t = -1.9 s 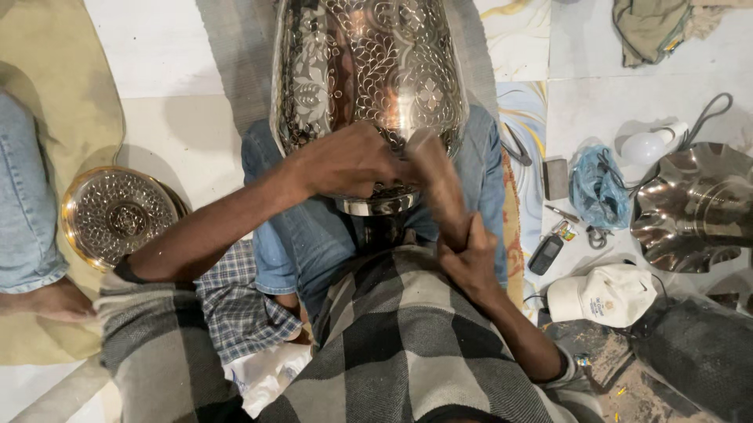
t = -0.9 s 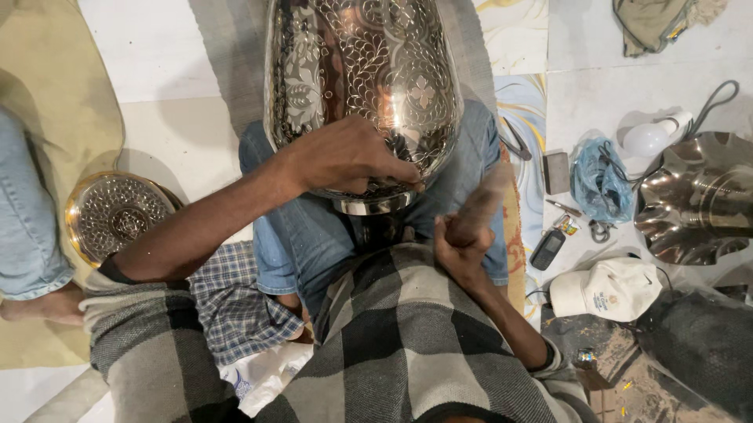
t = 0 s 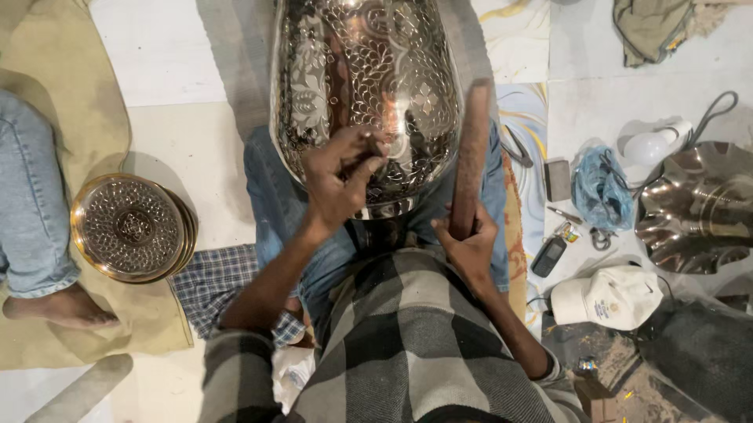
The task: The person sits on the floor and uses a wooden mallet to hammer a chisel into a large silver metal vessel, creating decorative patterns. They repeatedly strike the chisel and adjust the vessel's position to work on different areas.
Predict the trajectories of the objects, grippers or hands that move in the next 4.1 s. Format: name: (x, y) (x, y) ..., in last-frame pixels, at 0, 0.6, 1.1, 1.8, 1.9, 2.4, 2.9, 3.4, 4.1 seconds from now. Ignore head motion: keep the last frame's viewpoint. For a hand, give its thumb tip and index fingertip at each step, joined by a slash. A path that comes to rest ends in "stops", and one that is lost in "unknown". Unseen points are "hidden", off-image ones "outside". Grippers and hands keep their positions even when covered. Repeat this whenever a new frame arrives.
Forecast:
large engraved silver vessel: (365, 96) (365, 96) (365, 96) (365, 96) (365, 96) (365, 96) (365, 96) (365, 96) (374, 120)
wooden mallet stick: (471, 162) (357, 124) (409, 95) (487, 196) (505, 204) (490, 172) (498, 172) (513, 174) (515, 183)
small metal chisel: (374, 146) (366, 164) (388, 156) (415, 176) (415, 176) (301, 126) (248, 191) (297, 203) hidden
left hand: (374, 148)/(380, 135) (349, 169)/(356, 145) (365, 161)/(395, 143) (384, 158)/(427, 174) (382, 160)/(425, 174) (309, 123)/(300, 107) (257, 187)/(256, 186) (296, 198)/(304, 202) (352, 203)/(336, 197)
right hand: (436, 221)/(450, 207) (469, 170)/(464, 150) (472, 187)/(480, 153) (451, 233)/(467, 226) (450, 232)/(466, 225) (450, 225)/(464, 217) (484, 217)/(503, 197) (512, 207)/(524, 193) (447, 216)/(466, 187)

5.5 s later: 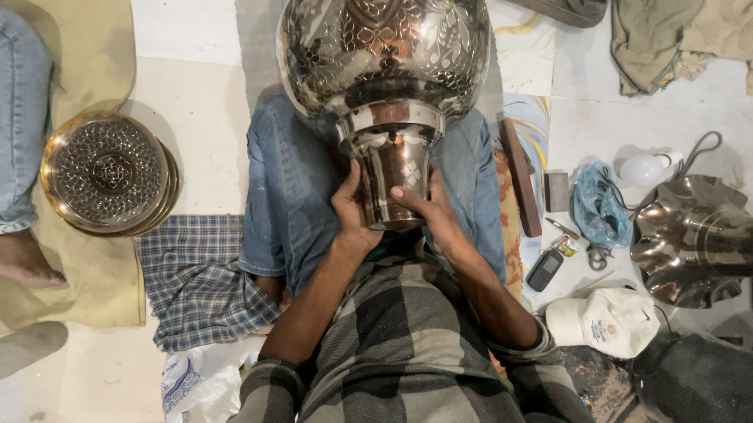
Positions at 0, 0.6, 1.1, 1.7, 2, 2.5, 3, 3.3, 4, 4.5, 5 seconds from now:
large engraved silver vessel: (385, 71) (389, 112) (389, 139) (384, 166) (381, 160) (386, 156) (386, 156) (384, 141) (392, 69) (388, 64) (397, 51)
small metal chisel: hidden hidden hidden hidden (308, 227) (350, 175) (374, 177) (311, 222) (289, 143) (308, 163) (352, 72)
left hand: (350, 164)/(378, 158) (356, 224)/(384, 217) (353, 241)/(348, 218) (351, 237)/(346, 219) (310, 223)/(318, 231) (355, 172)/(360, 165) (381, 177)/(382, 164) (323, 225)/(309, 213) (318, 157)/(299, 129) (328, 175)/(316, 151) (372, 91)/(365, 58)
right hand: (399, 191)/(413, 159) (411, 261)/(414, 225) (407, 277)/(414, 232) (403, 278)/(406, 240) (423, 250)/(419, 237) (512, 192)/(534, 180) (520, 205)/(538, 177) (420, 278)/(428, 265) (397, 240)/(427, 215) (417, 249)/(428, 244) (509, 184)/(531, 180)

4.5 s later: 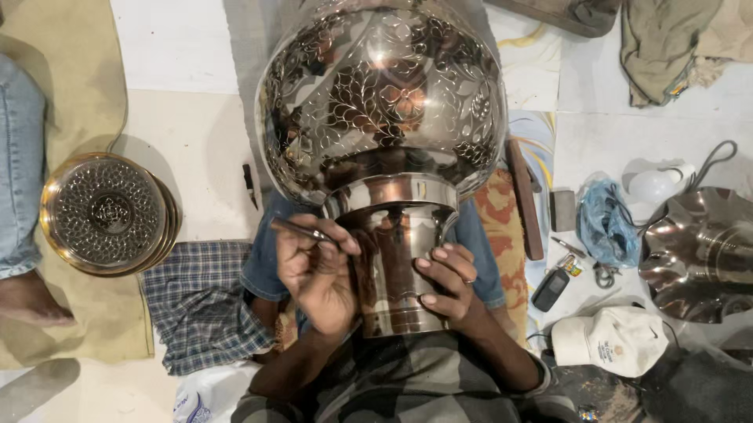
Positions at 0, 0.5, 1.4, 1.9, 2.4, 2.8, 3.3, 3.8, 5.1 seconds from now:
large engraved silver vessel: (382, 132) (402, 104) stops
wooden mallet stick: (525, 200) (520, 190) (559, 190) (501, 140) (424, 140) (405, 139) (464, 164) (483, 170) (596, 163)
small metal chisel: (304, 231) (344, 152) (431, 165) hidden hidden hidden hidden hidden (458, 174)
left hand: (324, 244)/(312, 217) (366, 168)/(357, 136) (406, 167)/(446, 135) (397, 177)/(426, 140) (392, 182)/(407, 171) (394, 192)/(406, 172) (427, 175)/(437, 177) (453, 158)/(463, 170) (431, 159)/(449, 162)
right hand: (420, 296)/(430, 296) (513, 205)/(536, 200) (506, 243)/(519, 218) (556, 207)/(567, 179) (550, 179)/(566, 156) (545, 183)/(552, 159) (526, 217)/(545, 194) (517, 217)/(533, 211) (525, 208)/(545, 202)

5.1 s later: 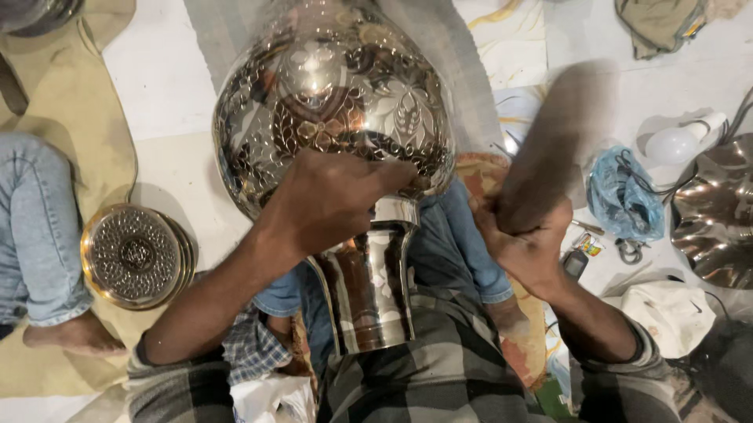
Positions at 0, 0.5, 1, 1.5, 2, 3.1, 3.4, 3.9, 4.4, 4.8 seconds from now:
wooden mallet stick: (553, 150) (401, 166) (331, 190) (398, 108) (352, 117) (327, 162) (406, 156) (465, 174) (451, 145) (454, 171)
small metal chisel: (414, 182) (383, 182) (347, 182) (304, 183) (339, 184) hidden hidden hidden (389, 172) (393, 176)
left hand: (382, 173)/(405, 170) (356, 210)/(366, 182) (347, 209)/(349, 208) (328, 188)/(317, 172) (326, 198)/(333, 171) (343, 210)/(358, 203) (342, 195)/(355, 195) (352, 179)/(413, 166) (347, 169)/(382, 162) (357, 173)/(396, 167)
right hand: (489, 207)/(507, 198) (517, 215)/(525, 175) (492, 177)/(490, 169) (478, 187)/(488, 166) (477, 175)/(472, 139) (478, 178)/(478, 159) (508, 199)/(510, 163) (475, 206)/(485, 190) (460, 213)/(478, 203) (492, 197)/(500, 185)

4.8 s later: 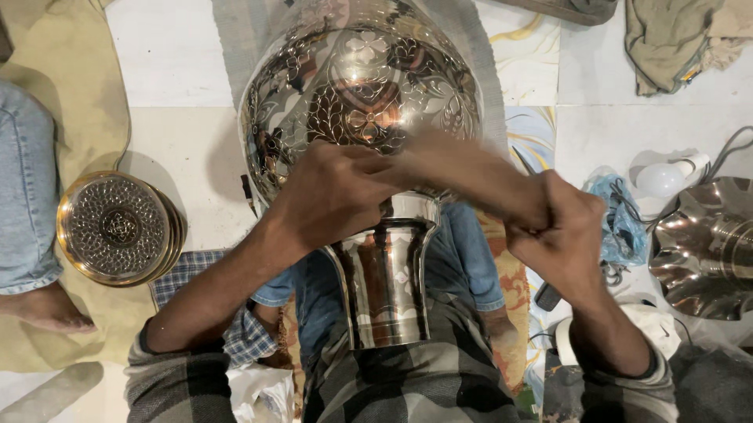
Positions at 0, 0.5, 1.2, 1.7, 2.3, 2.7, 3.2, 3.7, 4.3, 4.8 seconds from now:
wooden mallet stick: (476, 179) (546, 165) (356, 189) (322, 182) (501, 77) (532, 160) (357, 150) (310, 155) (386, 134) (413, 150)
small metal chisel: (424, 177) (426, 182) hidden hidden (312, 176) (335, 174) hidden hidden hidden hidden
left hand: (388, 170)/(428, 169) (376, 185)/(415, 179) (365, 210)/(350, 188) (352, 199)/(366, 194) (325, 180)/(322, 176) (335, 171)/(334, 152) (335, 179)/(336, 151) (343, 187)/(348, 170) (356, 194)/(379, 175) (372, 184)/(395, 172)
right hand: (511, 209)/(522, 198) (509, 212)/(522, 192) (497, 199)/(512, 180) (479, 170)/(488, 155) (499, 160)/(531, 144) (492, 213)/(498, 205) (537, 195)/(522, 165) (510, 193)/(503, 161) (527, 224)/(528, 177) (509, 229)/(517, 190)

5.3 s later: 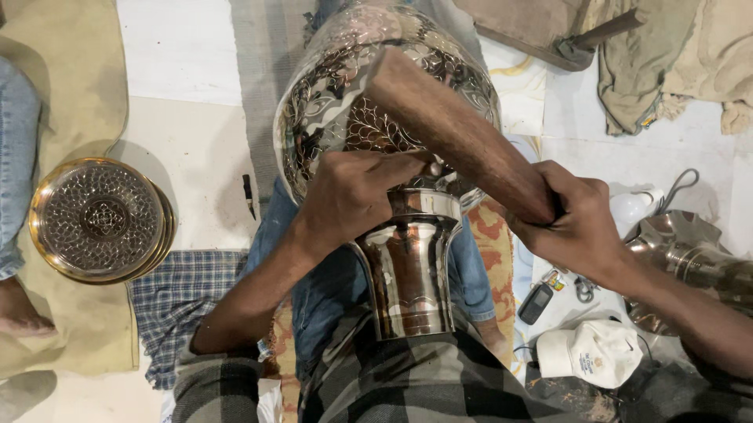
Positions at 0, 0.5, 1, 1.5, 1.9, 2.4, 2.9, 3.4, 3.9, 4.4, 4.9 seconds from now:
wooden mallet stick: (462, 135) (459, 149) (409, 171) (305, 190) (328, 152) (288, 145) (337, 186) (303, 177) (432, 166) (434, 168) (516, 129)
small metal chisel: (431, 169) hidden hidden hidden hidden (360, 187) hidden hidden hidden hidden (403, 176)
left hand: (417, 178)/(427, 161) (388, 189)/(428, 160) (368, 193)/(382, 168) (372, 203)/(368, 212) (345, 190)/(325, 174) (359, 199)/(353, 173) (354, 199)/(360, 206) (366, 202)/(366, 200) (395, 197)/(402, 181) (392, 184)/(415, 180) (400, 184)/(405, 171)
right hand: (510, 219)/(524, 189) (532, 224)/(544, 187) (560, 224)/(553, 186) (474, 187)/(468, 158) (491, 176)/(480, 145) (478, 172)/(468, 150) (461, 174)/(445, 137) (484, 189)/(472, 173) (532, 211)/(532, 184) (530, 228)/(539, 199) (515, 214)/(535, 198)

